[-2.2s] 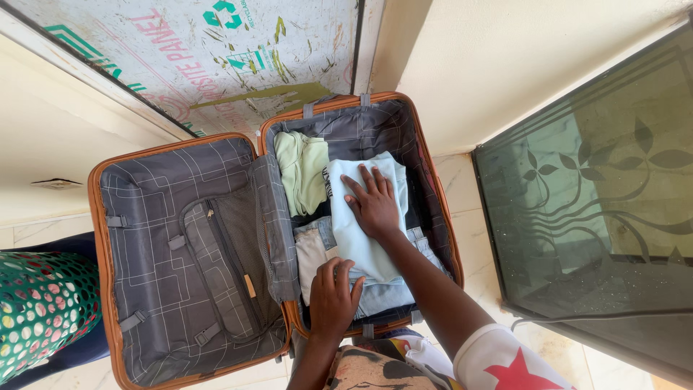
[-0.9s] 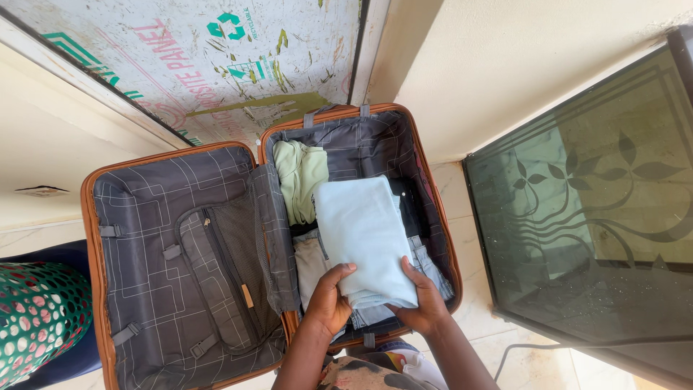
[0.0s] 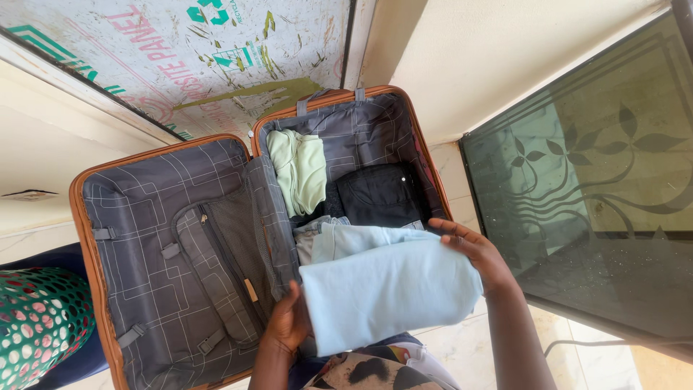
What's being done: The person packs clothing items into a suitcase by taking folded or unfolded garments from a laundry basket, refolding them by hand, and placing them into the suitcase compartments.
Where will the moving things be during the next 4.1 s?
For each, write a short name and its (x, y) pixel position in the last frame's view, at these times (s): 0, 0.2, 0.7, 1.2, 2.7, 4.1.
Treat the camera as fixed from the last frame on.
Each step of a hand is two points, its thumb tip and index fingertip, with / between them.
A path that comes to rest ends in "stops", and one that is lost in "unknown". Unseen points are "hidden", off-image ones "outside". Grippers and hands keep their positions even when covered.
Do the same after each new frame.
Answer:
light blue folded garment: (388, 287) (382, 272) (385, 279) (405, 295) (377, 275) (386, 272)
left hand: (294, 284)/(321, 280) (345, 278)/(330, 265) (340, 288)/(300, 271) (365, 302)/(370, 273) (337, 266)/(323, 265) (310, 280)/(310, 282)
right hand: (446, 244)/(434, 226) (435, 250)/(446, 229) (435, 263)/(446, 234) (447, 296)/(439, 280) (399, 254)/(416, 227) (359, 339)/(342, 298)

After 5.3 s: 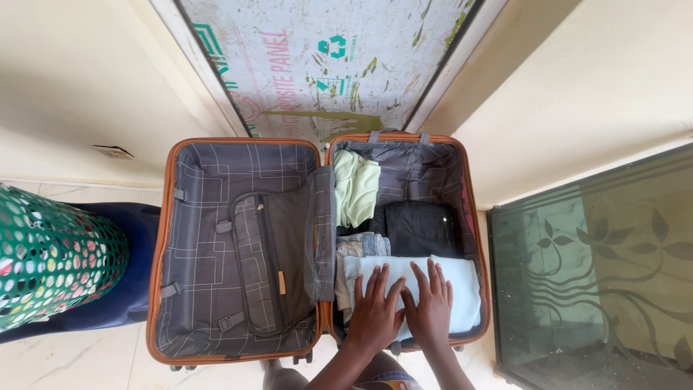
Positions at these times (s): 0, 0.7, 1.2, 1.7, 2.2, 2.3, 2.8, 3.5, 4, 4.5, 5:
dark denim shorts: hidden outside outside outside outside outside outside (55, 325) (207, 311) (223, 298) (263, 274)
left hand: (403, 310)/(400, 278) (180, 336)/(170, 303) outside outside outside outside outside (51, 341)/(73, 315) (187, 319)/(191, 289) (205, 311)/(212, 281) (237, 251)/(245, 250)
right hand: (403, 288)/(414, 264) (178, 310)/(169, 278) outside outside outside outside outside (23, 361)/(57, 308) (232, 322)/(236, 307) (240, 300)/(229, 293) (274, 272)/(288, 261)

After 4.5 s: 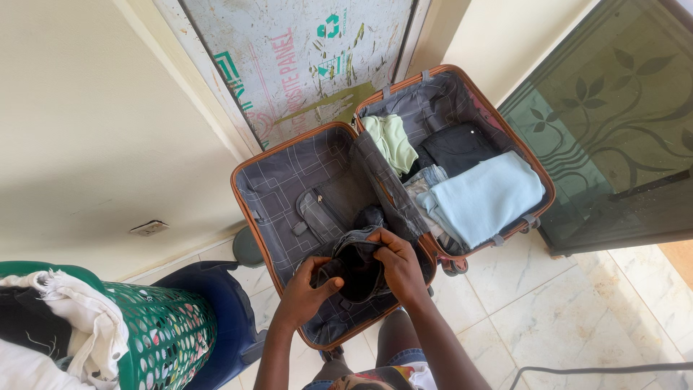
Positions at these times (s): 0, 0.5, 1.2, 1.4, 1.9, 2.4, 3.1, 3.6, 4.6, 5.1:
dark denim shorts: (352, 265) (371, 233) (379, 236) (380, 231) (377, 224) (360, 243) (370, 207) (383, 202) (378, 194) (372, 221)
left hand: (342, 284)/(328, 264) (330, 234)/(334, 232) (339, 225)/(339, 229) (353, 244)/(365, 240) (338, 219)/(354, 209) (285, 224)/(286, 214) (294, 240)/(281, 238) (309, 245)/(291, 233) (339, 198)/(331, 201) (372, 241)/(358, 221)
right hand: (376, 252)/(365, 250) (399, 209)/(402, 198) (415, 181)/(393, 190) (416, 185)/(392, 195) (400, 215)/(391, 214) (405, 207)/(397, 197) (442, 159)/(439, 149) (486, 153)/(487, 125) (411, 170)/(417, 168) (394, 222)/(395, 156)

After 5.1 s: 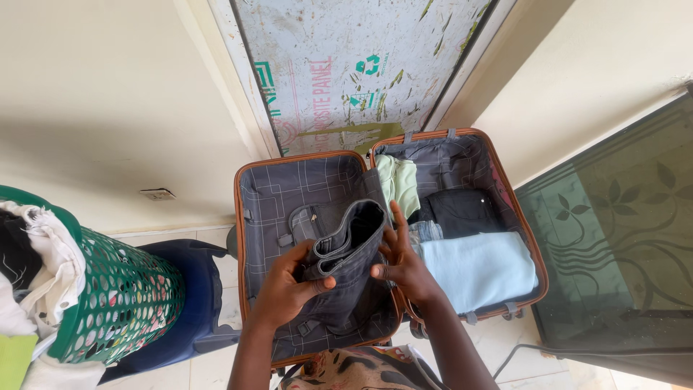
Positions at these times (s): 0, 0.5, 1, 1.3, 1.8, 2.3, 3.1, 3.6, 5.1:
dark denim shorts: (346, 260) (311, 237) (318, 280) (323, 273) (331, 282) (327, 281) (319, 283) (309, 287) (481, 206)
left hand: (336, 281)/(332, 256) (274, 281)/(277, 254) (301, 316)/(300, 308) (293, 287)/(280, 287) (333, 269)/(320, 239) (326, 278)/(326, 268) (310, 296)/(299, 279) (308, 304)/(268, 304) (458, 195)/(436, 197)
right hand: (366, 268)/(389, 205) (338, 267)/(342, 242) (350, 305)/(345, 280) (332, 265)/(344, 244) (352, 251)/(364, 221) (345, 254)/(351, 247) (325, 277)/(331, 262) (315, 248)/(337, 242) (509, 181)/(513, 171)

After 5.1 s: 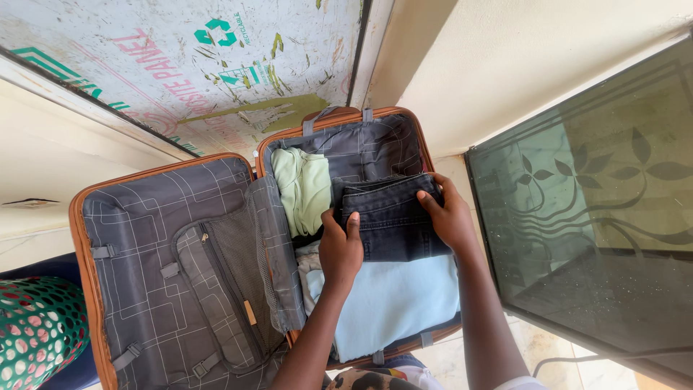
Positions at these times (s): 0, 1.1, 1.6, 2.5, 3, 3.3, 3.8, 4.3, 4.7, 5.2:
left hand: (356, 215)/(337, 212) (383, 226)/(375, 198) (380, 251)/(369, 222) (205, 346)/(194, 318) outside/(37, 382) outside outside outside outside outside
right hand: (419, 193)/(429, 175) (388, 210)/(395, 188) (387, 233)/(395, 211) (207, 324)/(201, 297) (62, 374)/(46, 350) outside outside outside outside outside

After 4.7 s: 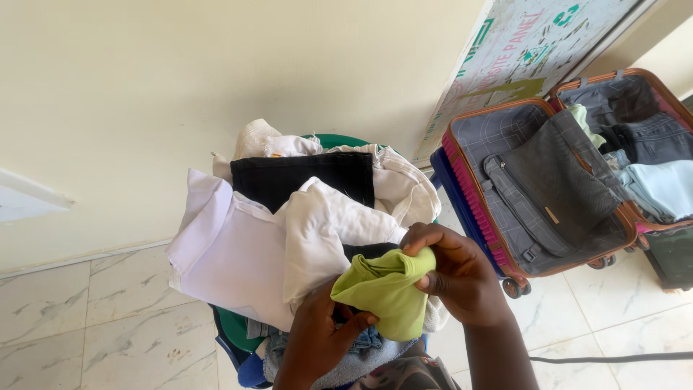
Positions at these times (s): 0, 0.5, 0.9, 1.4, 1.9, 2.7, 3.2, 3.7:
lime green top: (387, 290) (411, 272) (515, 263) (566, 228) (553, 225) (557, 172) (505, 231) (498, 228)
left hand: (376, 319)/(360, 300) (426, 270)/(425, 263) (552, 226)/(555, 217) (604, 183)/(597, 178) (569, 207)/(568, 199) (566, 139)/(548, 143) (527, 248)/(504, 248) (512, 229)/(497, 236)
right hand: (417, 282)/(411, 257) (466, 260)/(463, 222) (564, 246)/(555, 213) (627, 211)/(632, 192) (621, 188)/(608, 192) (644, 147)/(642, 134) (584, 250)/(583, 251) (546, 225)/(546, 226)

